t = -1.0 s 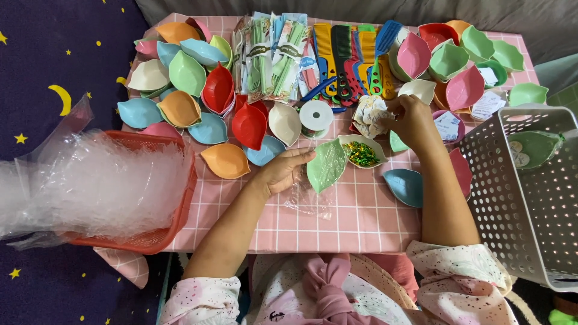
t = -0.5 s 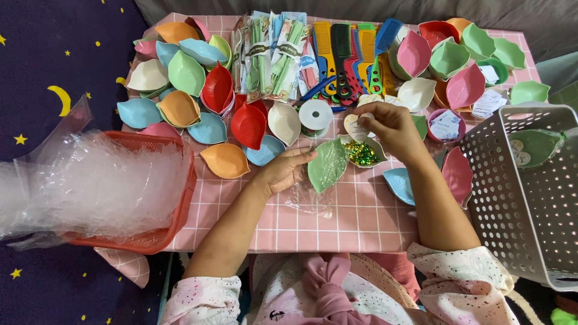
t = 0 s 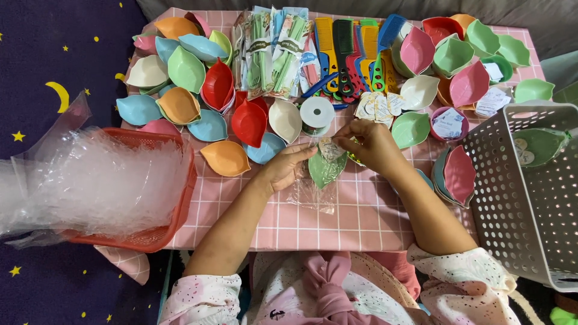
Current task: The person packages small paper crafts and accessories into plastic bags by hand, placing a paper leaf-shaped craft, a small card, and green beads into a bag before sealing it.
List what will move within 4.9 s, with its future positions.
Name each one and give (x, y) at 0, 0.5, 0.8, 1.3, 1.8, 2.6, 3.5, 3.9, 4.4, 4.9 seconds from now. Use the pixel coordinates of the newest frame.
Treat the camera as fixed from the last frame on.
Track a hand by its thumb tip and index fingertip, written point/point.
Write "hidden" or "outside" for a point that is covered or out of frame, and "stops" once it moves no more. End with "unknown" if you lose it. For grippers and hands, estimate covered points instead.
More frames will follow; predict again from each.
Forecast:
green leaf-shaped dish: (327, 164) (327, 160) (327, 162) (327, 163) (324, 174) (326, 167) (320, 180) (319, 180) (321, 193) (323, 191)
clear plastic bag: (318, 182) (319, 179) (319, 178) (322, 173) (323, 171) (325, 161) (321, 172) (319, 174) (327, 189) (325, 187)
heart-shaped paper card: (331, 150) (330, 157) (329, 166) (326, 165) (324, 176) (328, 169) (318, 184) (316, 187) (316, 197) (318, 195)
left hand: (312, 149)/(320, 145) (315, 146)/(321, 143) (314, 147)/(321, 143) (310, 143)/(318, 138) (316, 140)/(328, 133) (311, 139)/(318, 133) (311, 145)/(322, 150) (314, 147)/(323, 149) (332, 161)/(338, 161) (330, 158)/(335, 153)
right hand: (336, 142)/(336, 139) (336, 150)/(338, 147) (337, 148)/(337, 143) (340, 140)/(340, 133) (333, 149)/(336, 145) (337, 146)/(341, 140) (336, 150)/(334, 146) (344, 145)/(343, 140) (336, 156)/(327, 153) (335, 148)/(328, 154)

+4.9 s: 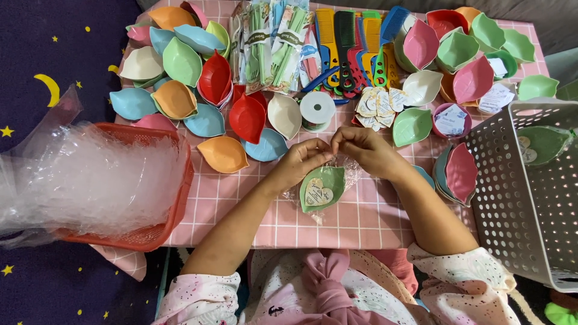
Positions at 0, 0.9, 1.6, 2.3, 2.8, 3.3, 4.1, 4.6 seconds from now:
clear plastic bag: (324, 184) (331, 185) (325, 190) (334, 175) (331, 173) (334, 176) (325, 178) (324, 180)
left hand: (330, 155)/(335, 150) (329, 160)/(334, 159) (330, 161)/(334, 162) (330, 155)/(333, 153) (326, 154)/(329, 150) (335, 159)/(331, 153) (325, 157)/(323, 150) (317, 155)/(317, 152)
right hand: (336, 145)/(328, 151) (339, 166)/(336, 159) (336, 164)/(329, 155) (339, 154)/(335, 138) (335, 155)/(330, 152) (333, 155)/(332, 153) (334, 156)/(333, 152) (326, 160)/(328, 155)

